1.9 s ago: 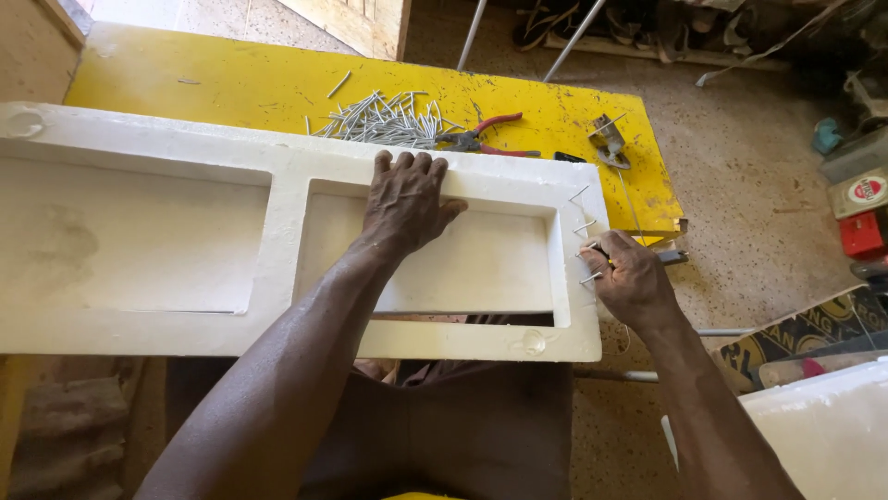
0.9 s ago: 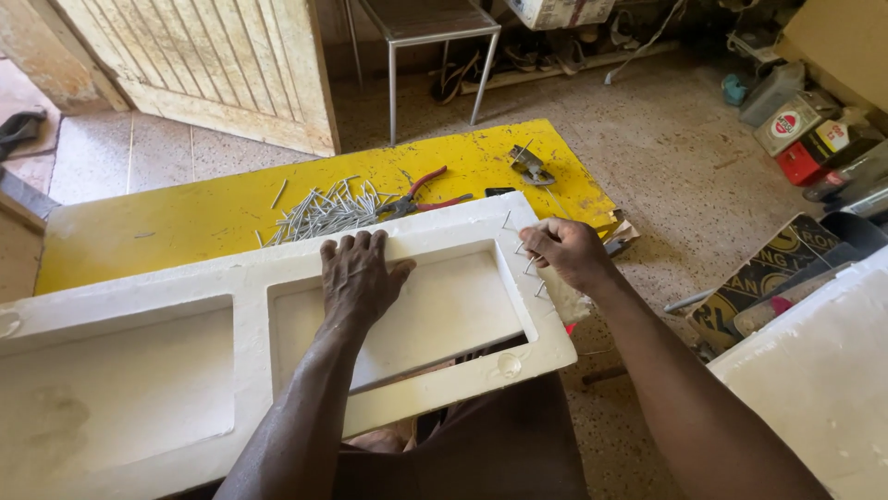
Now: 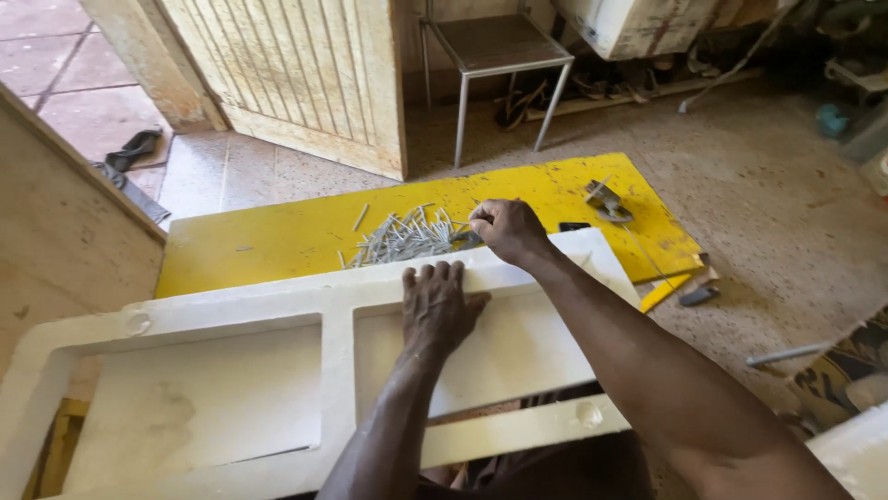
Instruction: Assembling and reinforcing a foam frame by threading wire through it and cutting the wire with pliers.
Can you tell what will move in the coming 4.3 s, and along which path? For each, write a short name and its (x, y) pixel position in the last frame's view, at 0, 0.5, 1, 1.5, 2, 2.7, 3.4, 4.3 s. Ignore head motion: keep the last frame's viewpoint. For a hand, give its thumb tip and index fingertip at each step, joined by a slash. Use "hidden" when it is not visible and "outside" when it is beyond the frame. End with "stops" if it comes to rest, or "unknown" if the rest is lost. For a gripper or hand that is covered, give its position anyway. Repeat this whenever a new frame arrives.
white foam frame with two openings: (337, 378) (341, 377) (340, 378) (343, 378) (340, 378) (337, 373) (336, 372) (327, 362)
short white wire pin: hidden hidden hidden hidden (462, 241) (490, 250) (651, 353) (619, 324)
left hand: (487, 300)/(461, 271) (485, 296)/(460, 273) (484, 298)/(459, 273) (483, 299)/(459, 274) (488, 288)/(455, 259) (482, 285)/(467, 266) (622, 440)/(599, 381) (609, 396)/(581, 350)
right hand: (475, 222)/(474, 224) (448, 247)/(446, 248) (460, 232)/(460, 234) (452, 244)/(451, 246) (483, 231)/(482, 237) (503, 251)/(498, 249) (675, 345)/(669, 332) (617, 320)/(624, 316)

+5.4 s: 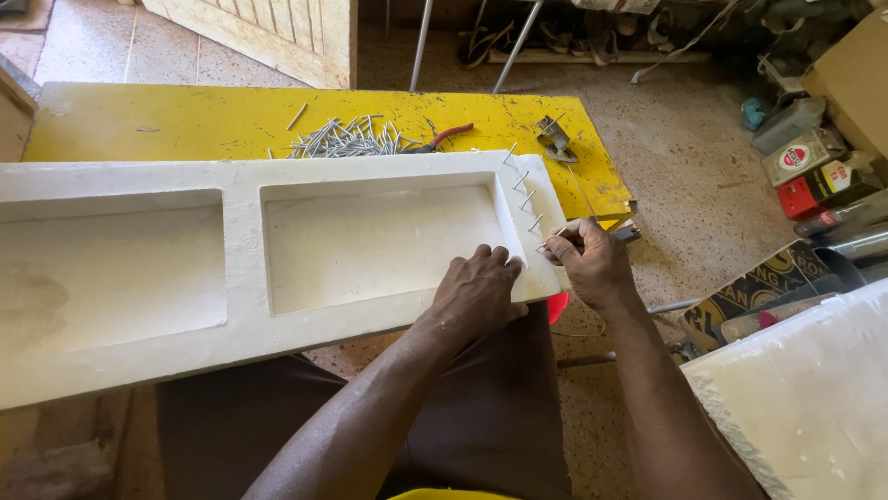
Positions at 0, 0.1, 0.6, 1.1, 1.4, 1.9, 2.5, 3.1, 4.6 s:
white foam frame with two openings: (246, 254) (247, 254) (245, 253) (244, 255) (243, 252) (248, 253) (251, 263) (257, 271) (226, 241)
short white wire pin: (549, 242) (550, 242) (547, 243) (549, 244) (547, 241) (549, 244) hidden hidden (520, 229)
left hand: (531, 310)/(516, 266) (531, 311)/(515, 265) (530, 312)/(515, 267) (531, 312)/(514, 271) (524, 311)/(513, 272) (524, 310)/(514, 270) (523, 303)/(512, 283) (514, 306)/(513, 274) (507, 282)/(500, 264)
right hand: (549, 239)/(554, 240) (549, 239)/(555, 241) (547, 239)/(553, 242) (546, 245)/(548, 247) (538, 246)/(543, 249) (545, 255)/(557, 237) (391, 113)/(389, 118) (370, 137)/(385, 142) (581, 247)/(581, 242)

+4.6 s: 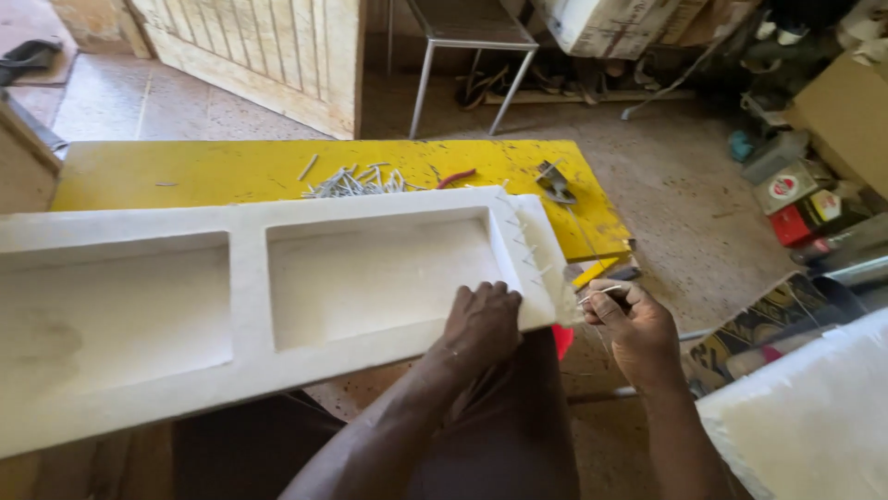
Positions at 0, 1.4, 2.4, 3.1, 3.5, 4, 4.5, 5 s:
short white wire pin: (599, 293) (549, 299) (545, 294) (542, 296) (544, 300) (539, 304) (538, 296) (542, 302)
right hand: (594, 293)/(593, 287) (547, 291)/(551, 295) (537, 297)/(554, 302) (531, 301)/(552, 299) (548, 293)/(554, 294) (540, 295)/(543, 295) (534, 301)/(543, 306) (535, 306)/(547, 304)

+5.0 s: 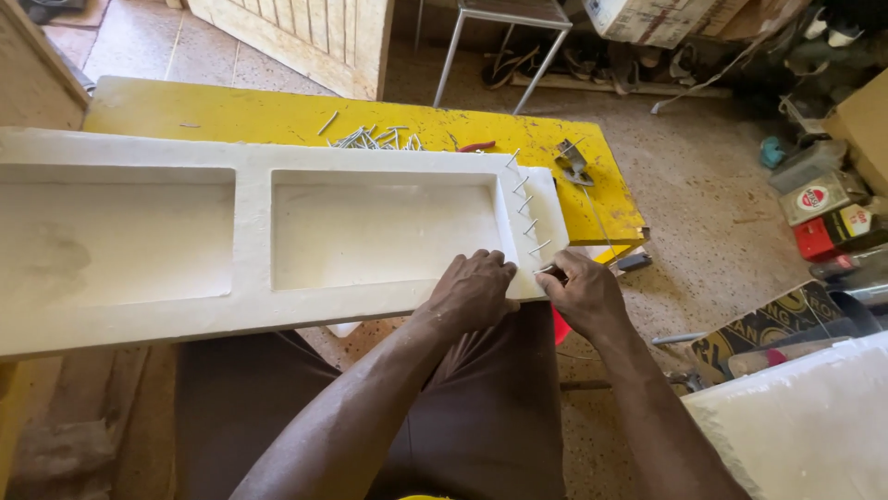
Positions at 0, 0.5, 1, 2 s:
left hand: (509, 301)/(511, 278) (515, 300)/(512, 276) (473, 177)/(476, 174) (333, 115)/(324, 120)
right hand: (537, 278)/(550, 278) (534, 284)/(552, 278) (577, 293)/(578, 289) (510, 311)/(501, 311)

